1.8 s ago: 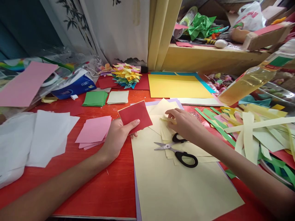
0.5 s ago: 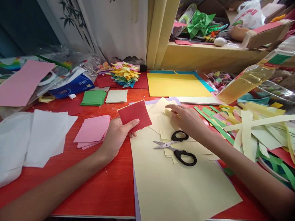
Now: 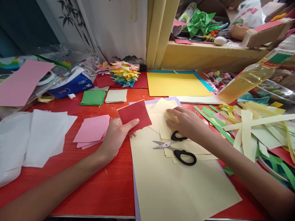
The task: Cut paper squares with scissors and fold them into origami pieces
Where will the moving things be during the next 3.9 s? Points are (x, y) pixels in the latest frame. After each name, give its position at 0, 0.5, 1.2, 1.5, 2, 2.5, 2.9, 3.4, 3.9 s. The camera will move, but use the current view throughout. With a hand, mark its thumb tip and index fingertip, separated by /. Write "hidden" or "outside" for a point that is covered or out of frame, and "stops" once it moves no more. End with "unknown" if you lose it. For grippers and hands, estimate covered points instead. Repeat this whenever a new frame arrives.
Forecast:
red paper square: (134, 115) (134, 116) (135, 116) (136, 116) (136, 117) (138, 117) (157, 126) (149, 124) (148, 133)
small stack of pale yellow paper squares: hidden hidden hidden hidden hidden hidden hidden (178, 113) (137, 92)
left hand: (139, 119)/(134, 132) (140, 119)/(134, 132) (140, 120)/(135, 131) (140, 120)/(134, 131) (139, 121)/(127, 133) (143, 121)/(135, 134) (148, 127)/(144, 127) (137, 122)/(136, 112) (137, 131)/(143, 120)
right hand: (169, 119)/(167, 114) (175, 115)/(168, 108) (170, 119)/(173, 118) (170, 119)/(174, 121) unknown

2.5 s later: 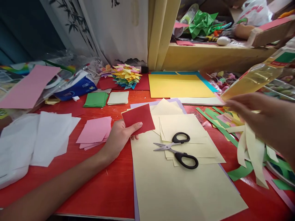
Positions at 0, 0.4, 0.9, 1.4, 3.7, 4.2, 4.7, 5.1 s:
red paper square: (139, 119) (158, 130) (149, 127) (143, 138) (129, 145) stops
small stack of pale yellow paper squares: hidden hidden (175, 116) (137, 94) (140, 95) stops
stack of pale yellow paper rectangles: (189, 142) (189, 142) (189, 142) (189, 142) (184, 141) (175, 135) (185, 115) (175, 116)
left hand: (143, 123)/(136, 136) (148, 129)/(144, 129) (137, 124)/(136, 114) (137, 133)/(143, 122) (168, 114)/(165, 113) (174, 127)/(180, 125) (175, 104)/(182, 106) (155, 115)/(164, 96)
right hand: (229, 105)/(229, 104) (165, 133)/(167, 140) (181, 118)/(180, 124) (145, 97)/(149, 94) (185, 164)/(173, 133) (179, 148)/(167, 140) (203, 116)/(205, 101) (197, 114)/(197, 99)

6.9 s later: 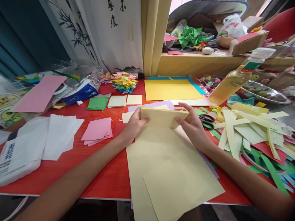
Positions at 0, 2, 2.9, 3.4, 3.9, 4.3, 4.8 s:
stack of pale yellow paper rectangles: (163, 117) (168, 123) (171, 110) (165, 118) stops
left hand: (151, 118)/(151, 110) (163, 136)/(177, 128) (154, 118)/(151, 98) (149, 118)/(148, 98) (148, 120)/(150, 102) (147, 120)/(149, 107) (150, 122)/(153, 110)

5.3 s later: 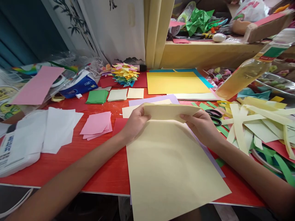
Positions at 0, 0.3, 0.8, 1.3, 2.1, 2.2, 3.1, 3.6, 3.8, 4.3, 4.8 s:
red paper square: (120, 126) (120, 126) (120, 126) (123, 130) (141, 112) (147, 119) (160, 113) (159, 116) (158, 115) (158, 114) (156, 115)
stack of pale yellow paper rectangles: (170, 112) (168, 113) (170, 111) (166, 118) (161, 123) (162, 124) (168, 116) (167, 117) (167, 116) stops
left hand: (153, 118)/(157, 107) (153, 119)/(157, 106) (154, 115)/(156, 112) (124, 130)/(121, 122) (137, 101)/(138, 101) (143, 108)/(143, 108) (151, 110)/(147, 118) (159, 118)/(153, 111) (157, 117)/(152, 111) (160, 118)/(154, 109) (157, 120)/(156, 114)
right hand: (181, 115)/(175, 110) (178, 118)/(172, 112) (179, 115)/(173, 108) (175, 121)/(169, 117) (171, 124)/(164, 122) (170, 126)/(163, 123) (175, 119)/(171, 112) (176, 120)/(169, 115) (177, 118)/(170, 114) (181, 117)/(174, 112) (180, 118)/(173, 111)

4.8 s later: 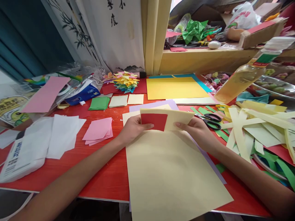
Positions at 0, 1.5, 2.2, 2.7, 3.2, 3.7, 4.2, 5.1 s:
red paper square: (154, 121) (155, 122) (158, 124) (158, 123) (159, 122) (158, 124) (153, 121) (148, 116)
stack of pale yellow paper rectangles: (166, 120) (167, 119) (171, 118) (171, 118) (172, 117) (171, 118) (164, 118) (158, 113)
left hand: (156, 125)/(155, 119) (156, 128)/(140, 126) (161, 131)/(151, 134) (161, 131)/(149, 133) (164, 130)/(161, 132) (165, 129)/(164, 136) (156, 125)/(154, 127) (153, 121)/(153, 121)
right hand: (177, 124)/(171, 117) (179, 121)/(171, 115) (172, 129)/(169, 128) (172, 128)/(170, 131) (172, 127)/(169, 127) (172, 128)/(167, 128) (182, 117)/(175, 107) (206, 119)/(206, 116)

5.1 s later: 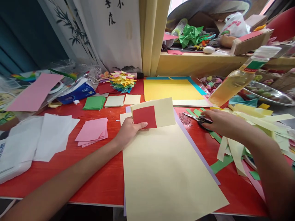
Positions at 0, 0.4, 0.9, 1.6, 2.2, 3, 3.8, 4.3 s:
red paper square: (145, 117) (143, 115) (136, 111) (135, 109) (142, 114) (146, 118) (151, 124) (151, 124)
black-handled scissors: (201, 120) (198, 118) (181, 119) (173, 138) (173, 135) (186, 129) (189, 119) (189, 119)
stack of pale yellow paper rectangles: (154, 114) (152, 111) (144, 105) (145, 100) (153, 105) (157, 115) (164, 123) (163, 123)
left hand: (150, 122)/(149, 122) (149, 120)/(148, 119) (143, 116)/(139, 115) (143, 115)/(143, 116) (149, 120)/(149, 119) (151, 123)/(148, 125) (150, 124)/(150, 115) (151, 125)/(150, 116)
right hand: (201, 121)/(201, 118) (201, 120)/(198, 114) (177, 124)/(173, 118) (163, 141)/(162, 141) (164, 138)/(162, 134) (184, 117)/(182, 118) (173, 125)/(167, 122) (174, 127)/(179, 118)

